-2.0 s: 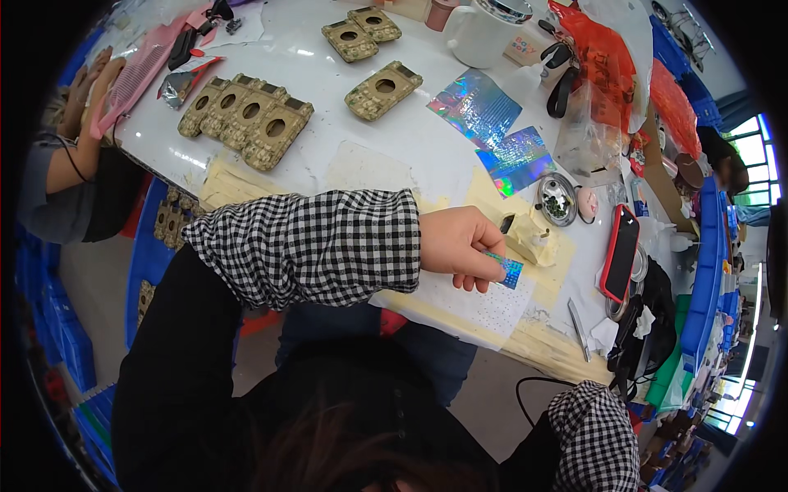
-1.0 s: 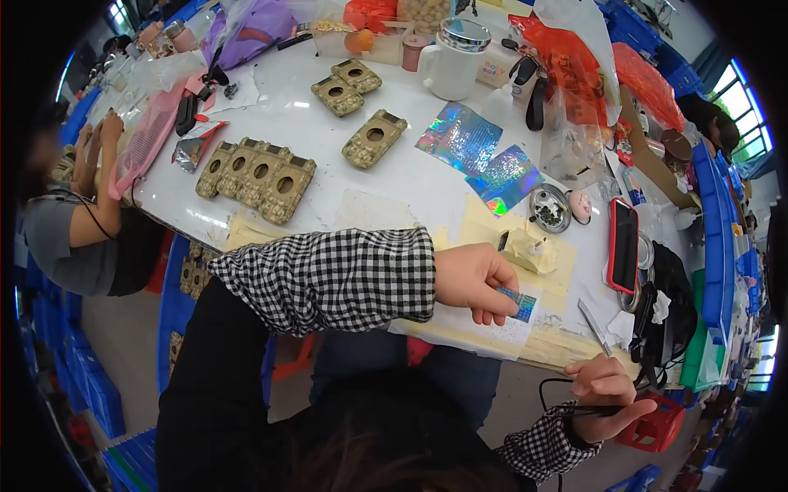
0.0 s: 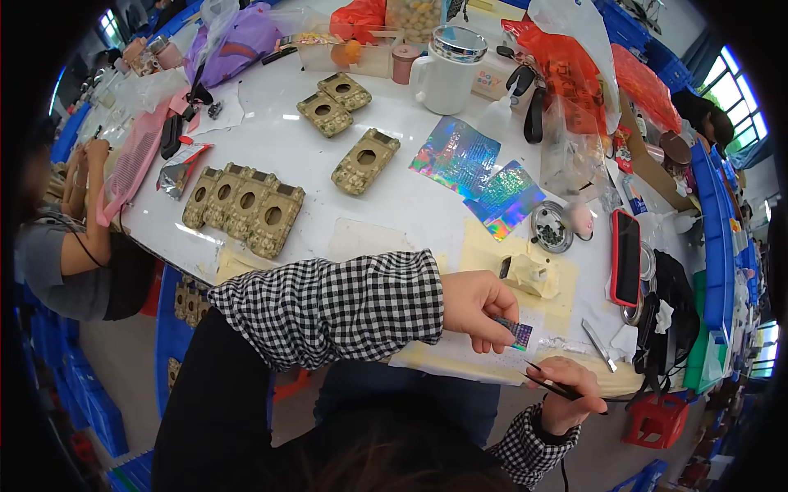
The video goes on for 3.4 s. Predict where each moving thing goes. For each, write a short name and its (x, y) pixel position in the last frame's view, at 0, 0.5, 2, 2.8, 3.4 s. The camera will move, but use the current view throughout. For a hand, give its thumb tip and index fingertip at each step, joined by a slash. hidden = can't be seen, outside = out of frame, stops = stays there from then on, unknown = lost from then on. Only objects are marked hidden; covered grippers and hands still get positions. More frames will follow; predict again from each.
small blue holographic sticker sheet: (516, 332) (514, 327) (508, 305) stops
black tweezers: (561, 389) (573, 357) (533, 369) stops
left hand: (509, 342)/(506, 341) (508, 337)/(507, 334) (506, 305)/(501, 311) (507, 303)/(500, 309) (506, 298)/(501, 309)
right hand: (607, 412)/(542, 371) (617, 365)/(553, 347) (513, 336)/(520, 324) (514, 335)/(519, 323) (502, 342)/(515, 323)

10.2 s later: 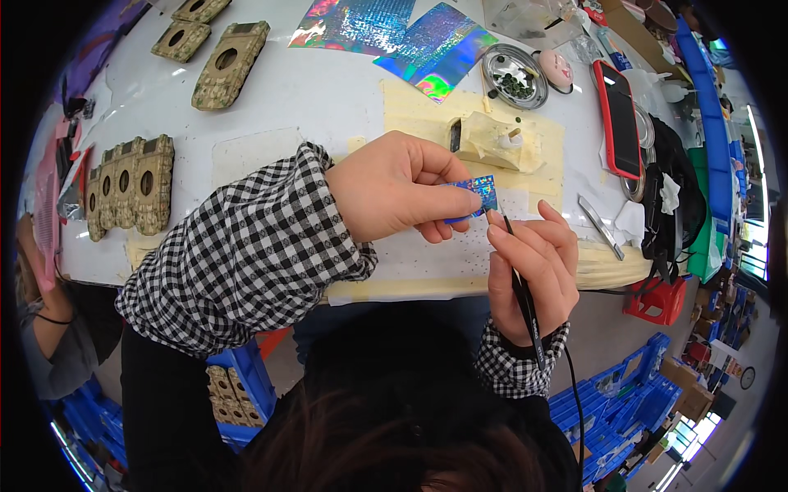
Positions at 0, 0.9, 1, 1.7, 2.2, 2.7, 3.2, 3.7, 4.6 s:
black tweezers: (522, 288) (523, 293) (525, 293) (535, 288) (530, 287) (527, 287) (519, 287) (523, 291) (509, 296)
right hand: (492, 249)/(493, 228) (491, 253)/(496, 234) (492, 253)/(497, 234) (503, 252)/(510, 231) (502, 252)/(502, 233) (499, 252)/(498, 230) (493, 245)/(494, 227) (495, 253)/(498, 233) (467, 261)/(483, 231)

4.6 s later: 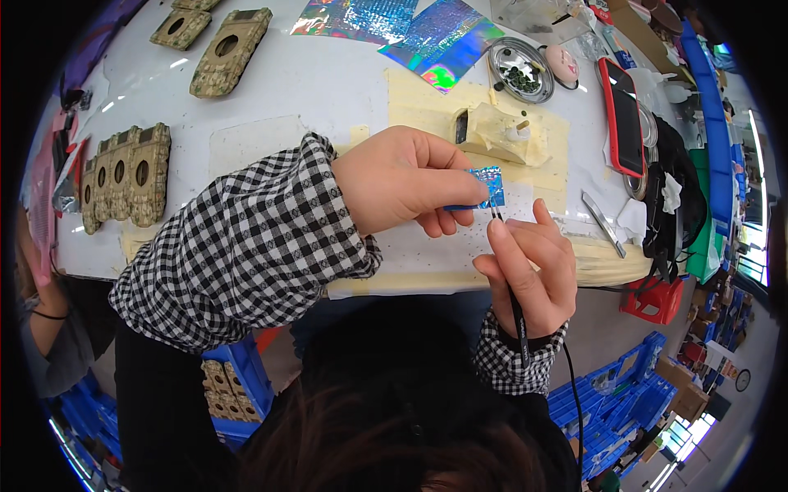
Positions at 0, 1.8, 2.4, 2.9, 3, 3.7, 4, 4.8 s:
black tweezers: (513, 292) (532, 276) (540, 280) (533, 283) (531, 284) (550, 298) (540, 292) (526, 282)
right hand: (471, 255)/(489, 224) (488, 264)/(506, 222) (501, 266)/(511, 223) (500, 260)/(516, 228) (499, 260)/(511, 231) (526, 259)/(531, 253) (504, 258)/(516, 246) (491, 245)/(500, 228)

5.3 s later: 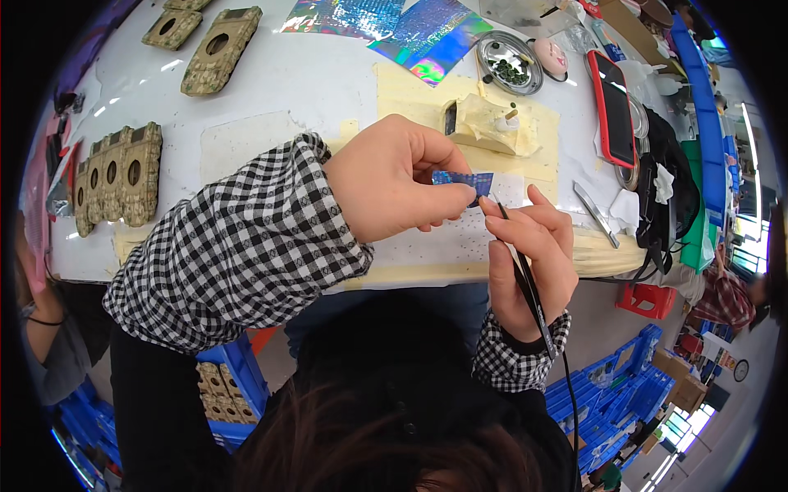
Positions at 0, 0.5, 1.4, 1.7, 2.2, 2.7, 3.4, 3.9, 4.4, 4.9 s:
small blue holographic sticker sheet: (472, 184) (483, 187) (489, 190) (480, 180) (475, 185) (475, 186) (469, 178) (469, 173) stops
black tweezers: (523, 273) (526, 278) (543, 265) (540, 278) (536, 281) (530, 277) (535, 281) (516, 277) (515, 274) (501, 276)
left hand: (474, 200)/(464, 201) (483, 192)/(470, 204) (488, 195)/(478, 205) (485, 191)/(473, 194) (473, 201)/(463, 198) (470, 204)/(462, 200) (467, 195)/(457, 191) (466, 190)/(456, 185) stops
right hand: (489, 236)/(493, 219) (489, 240)/(500, 225) (515, 248)/(521, 222) (489, 274)/(514, 220) (483, 258)/(509, 236) (478, 254)/(503, 231) (486, 254)/(506, 235) (477, 244)/(491, 228) (476, 249)/(494, 229) (478, 242)/(482, 230)

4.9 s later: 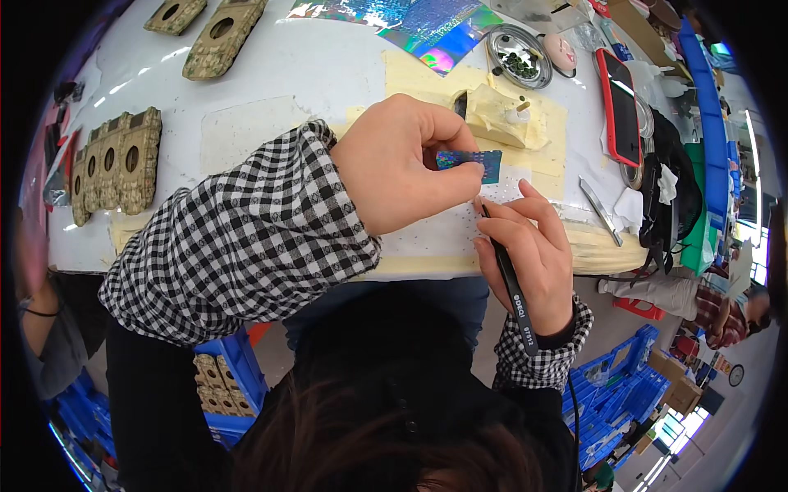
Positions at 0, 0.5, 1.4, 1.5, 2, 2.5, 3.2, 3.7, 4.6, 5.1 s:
small blue holographic sticker sheet: (477, 164) (485, 172) (486, 176) (485, 175) (482, 176) (494, 181) (487, 176) (484, 173) (497, 181) (487, 175)
black tweezers: (507, 271) (556, 279) (541, 262) (540, 262) (540, 267) (547, 260) (544, 269) (538, 270) (560, 249) (563, 267)
left hand: (475, 181)/(464, 174) (490, 183)/(478, 186) (491, 188)/(481, 192) (490, 188)/(479, 192) (487, 191)/(476, 194) (497, 184)/(484, 196) (495, 188)/(484, 192) (491, 189)/(479, 193) (503, 184)/(489, 194) (488, 188)/(477, 188)
right hand: (485, 235)/(489, 223) (507, 263)/(534, 219) (488, 246)/(520, 201) (488, 244)/(519, 199) (488, 239)/(517, 201) (503, 252)/(536, 208) (497, 250)/(529, 204) (486, 243)/(520, 203) (552, 247)/(547, 200) (519, 257)/(536, 210)

